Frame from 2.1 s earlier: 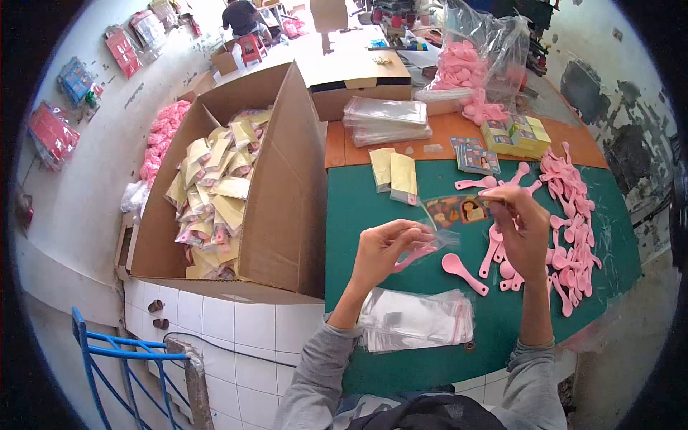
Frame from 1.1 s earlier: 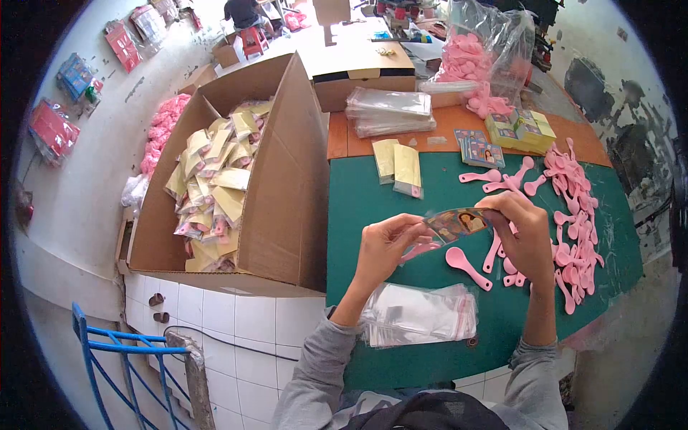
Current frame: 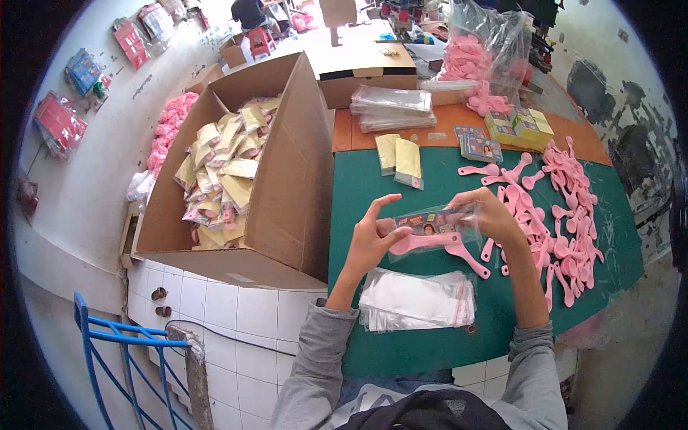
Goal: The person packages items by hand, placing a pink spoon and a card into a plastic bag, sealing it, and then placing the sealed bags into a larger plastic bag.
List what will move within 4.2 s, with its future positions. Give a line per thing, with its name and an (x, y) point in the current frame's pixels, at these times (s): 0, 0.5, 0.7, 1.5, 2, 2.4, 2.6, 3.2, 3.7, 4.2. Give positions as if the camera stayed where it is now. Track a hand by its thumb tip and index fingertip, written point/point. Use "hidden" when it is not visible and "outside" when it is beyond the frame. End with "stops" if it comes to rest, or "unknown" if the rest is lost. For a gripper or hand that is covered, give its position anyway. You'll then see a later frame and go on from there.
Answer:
printed card with yellow back: (421, 224) (428, 216) (429, 207) (411, 209) (412, 213) (414, 209) (413, 213) (413, 215) (412, 215) (411, 141)
clear plastic bag: (428, 231) (436, 222) (434, 214) (411, 219) (412, 226) (415, 223) (415, 226) (413, 221) (413, 221) (413, 147)
pink plastic spoon: (423, 242) (435, 229) (434, 219) (427, 232) (423, 239) (427, 232) (425, 238) (427, 240) (425, 242) (426, 165)
left hand: (409, 232)/(395, 198) (402, 220)/(383, 190) (401, 234)/(390, 215) (394, 253)/(389, 226) (396, 247)/(408, 232) (401, 245)/(414, 247) (393, 254)/(400, 238) (408, 246)/(403, 242) (403, 247)/(398, 231) (405, 178)/(397, 147)
right hand: (447, 225)/(451, 218) (451, 212)/(457, 210) (436, 228)/(436, 214) (409, 266)/(412, 253) (479, 257)/(475, 246) (439, 253)/(438, 225) (430, 255)/(431, 243) (431, 235)/(435, 239) (428, 235)/(431, 225) (480, 266)/(477, 239)

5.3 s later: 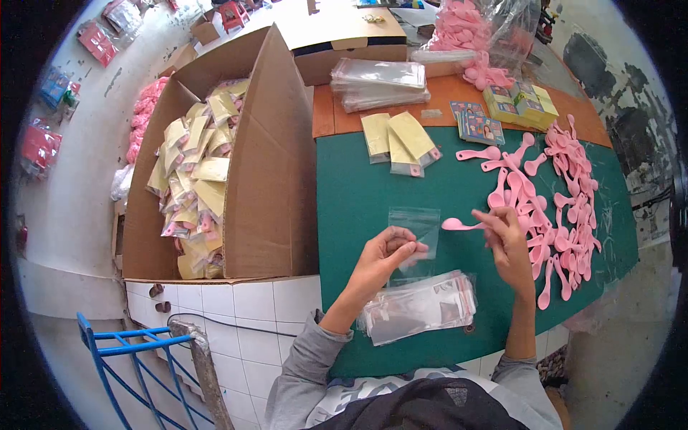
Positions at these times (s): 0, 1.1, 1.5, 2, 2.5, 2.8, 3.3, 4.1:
pink plastic spoon: (466, 226) (432, 226) (414, 233) (411, 253) (413, 255) (406, 262) (422, 260) (423, 265)
clear plastic bag: (413, 236) (425, 228) (425, 221) (426, 239) (428, 244) (418, 249) (430, 250) (431, 251)
printed card with yellow back: hidden hidden (480, 119) (483, 129) (466, 231) (466, 233) (474, 241) (473, 245)
left hand: (414, 243)/(416, 241) (420, 212)/(430, 201) (406, 210)/(421, 212) (409, 229)/(423, 230) (419, 233)/(427, 237) (417, 233)/(427, 234) (431, 243)/(435, 240) (427, 241)/(433, 239)
right hand: (486, 231)/(481, 216) (439, 204)/(456, 183) (499, 141)/(471, 141) (499, 125)/(504, 124) (496, 220)/(490, 207) (496, 225)/(491, 215) (501, 234)/(494, 225) (500, 235)/(492, 227)

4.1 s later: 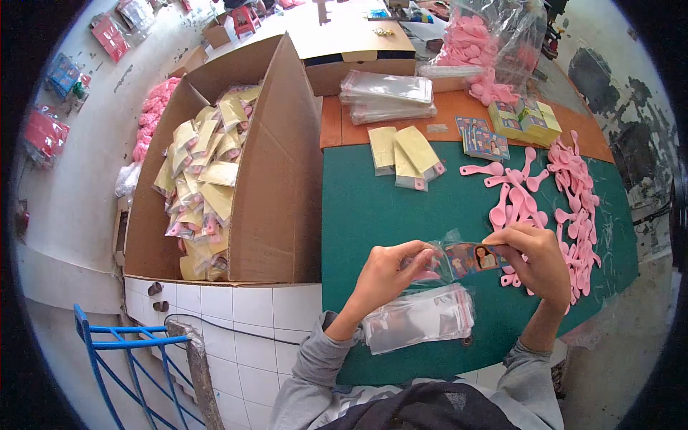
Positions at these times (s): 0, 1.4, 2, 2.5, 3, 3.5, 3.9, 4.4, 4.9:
pink plastic spoon: (424, 276) (425, 284) (436, 260) (456, 219) (452, 228) (448, 236) (439, 241) (427, 247) (430, 247)
clear plastic bag: (432, 263) (436, 277) (433, 254) (453, 212) (445, 220) (444, 220) (426, 238) (419, 240) (421, 234)
printed card with yellow back: (473, 258) (445, 266) (435, 248) (448, 205) (449, 208) (448, 209) (427, 228) (416, 220) (417, 221)
left hand: (429, 253)/(434, 252) (439, 272)/(448, 253) (416, 261)/(408, 213) (407, 239)/(385, 203) (405, 255)/(407, 230) (401, 247)/(403, 229) (417, 254)/(410, 224) (408, 248)/(419, 247) (411, 275)/(415, 259)
right hand: (500, 249)/(492, 241) (469, 274)/(461, 261) (458, 249)/(467, 241) (466, 224)/(475, 213) (431, 271)/(435, 257) (424, 267)/(427, 260) (414, 294)/(418, 290) (569, 191)/(574, 186) (438, 259)/(443, 251)

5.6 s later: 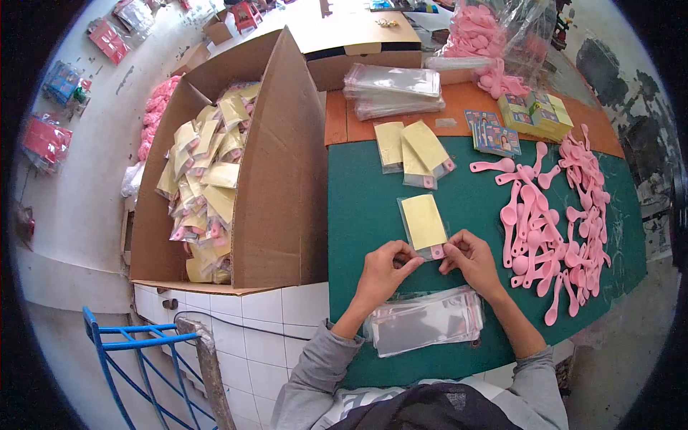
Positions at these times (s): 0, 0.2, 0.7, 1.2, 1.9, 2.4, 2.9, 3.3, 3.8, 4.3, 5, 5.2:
pink plastic spoon: (436, 250) (436, 249) (435, 251) (447, 218) (462, 169) stops
clear plastic bag: (424, 227) (423, 226) (422, 227) (433, 139) (450, 149) stops
printed card with yellow back: (424, 221) (423, 221) (421, 222) (435, 132) (448, 145) stops
pink plastic spoon: (509, 231) (509, 231) (509, 231) (509, 231) (511, 236) (481, 263) (454, 279) (439, 285) (430, 296) (394, 298) (435, 295) (435, 288)
clear plastic bag: hidden hidden hidden hidden (441, 290) (435, 275) (448, 277) (443, 273) (436, 300) (415, 272) (449, 282) (445, 278)
printed card with yellow back: hidden hidden hidden hidden hidden hidden hidden (505, 142) (505, 142) (509, 136) (457, 269) (444, 268)
pink plastic spoon: hidden hidden hidden hidden (464, 206) (429, 206) stops
left hand: (420, 263)/(411, 254) (418, 255)/(405, 246) (416, 257)/(410, 240) (422, 193)/(413, 168) (443, 287)/(442, 280) (439, 275)/(435, 265) (443, 271)/(446, 260) (436, 262)/(446, 260) (424, 282)/(436, 285) (403, 259)/(419, 262) (451, 272)/(451, 259) (449, 267)/(439, 252)
right hand: (447, 245)/(447, 249) (446, 245)/(448, 247) (444, 248)/(444, 235) (509, 246)/(525, 232) (518, 247)/(515, 233) (496, 251)/(499, 231) (473, 264)/(477, 242) (482, 299)/(463, 268) (513, 144)/(522, 140) (524, 141)/(526, 140) (483, 274)/(468, 259) (467, 273)/(452, 258)

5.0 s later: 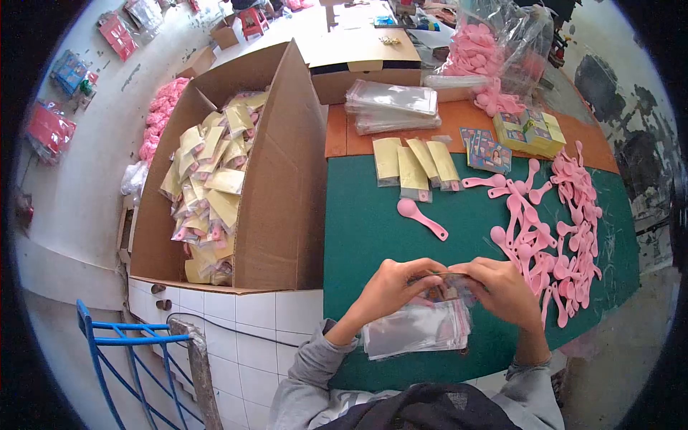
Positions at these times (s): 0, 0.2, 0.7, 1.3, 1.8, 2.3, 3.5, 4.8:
pink plastic spoon: (424, 301) (424, 295) (413, 274) (432, 273) (423, 278) (415, 284) stops
clear plastic bag: (437, 289) (434, 286) (423, 266) (437, 266) (402, 281) (404, 269) (399, 267) (397, 260)
printed card with yellow back: (443, 275) (431, 274) (417, 262) (428, 262) (393, 271) (398, 254) stops
left hand: (439, 280)/(440, 269) (438, 276)/(429, 262) (400, 276)/(390, 246) (392, 273)/(388, 246) (390, 285)/(372, 258) (392, 293)/(374, 263) (390, 295)/(403, 286) (392, 288)/(383, 286)
right hand: (469, 283)/(455, 268) (455, 282)/(440, 267) (450, 262)/(448, 252) (457, 266)/(453, 258) (421, 309)/(399, 280) (420, 270)/(418, 251) (537, 234)/(537, 229) (416, 274)/(423, 274)

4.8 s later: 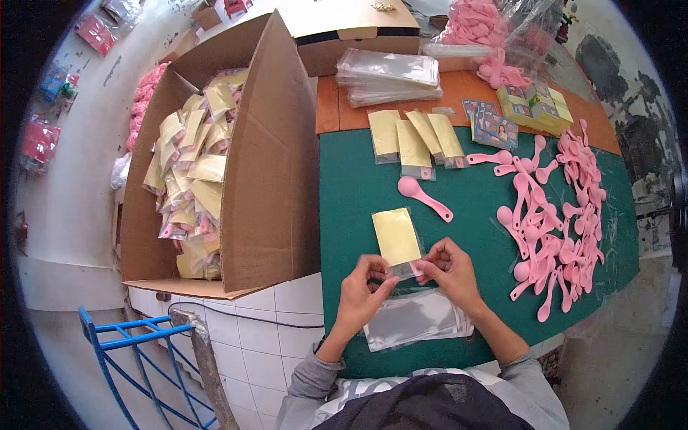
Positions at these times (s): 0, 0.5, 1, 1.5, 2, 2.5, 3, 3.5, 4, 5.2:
pink plastic spoon: (417, 269) (414, 270) (410, 254) (429, 140) stops
clear plastic bag: (399, 244) (397, 245) (400, 219) (403, 133) stops
printed card with yellow back: (397, 236) (395, 238) (400, 210) (398, 130) stops
pink plastic spoon: (425, 199) (425, 199) (432, 205) (529, 182) (500, 217) (470, 266) (452, 267) (428, 278) (408, 280) (429, 290)
clear plastic bag: hidden hidden hidden hidden (430, 300) (424, 298) (431, 278) (429, 273) (420, 265) (441, 283)
printed card with yellow back: hidden hidden hidden hidden hidden hidden (512, 136) (512, 136) (493, 130) (482, 285)
left hand: (396, 277)/(386, 274) (391, 279)/(385, 262) (394, 266)/(394, 233) (438, 296)/(435, 281) (441, 295)/(439, 284) (426, 286)/(422, 274) (428, 274)/(425, 253) (425, 267)/(438, 263) (400, 254)/(422, 251) (441, 274)/(449, 266)
right hand: (421, 261)/(428, 261) (417, 266)/(417, 249) (445, 220)/(448, 205) (561, 190)/(551, 192) (525, 194)/(525, 185) (486, 238)/(492, 232) (469, 239)/(479, 233) (476, 270)/(459, 256) (511, 120)/(518, 119) (510, 276)/(507, 267)

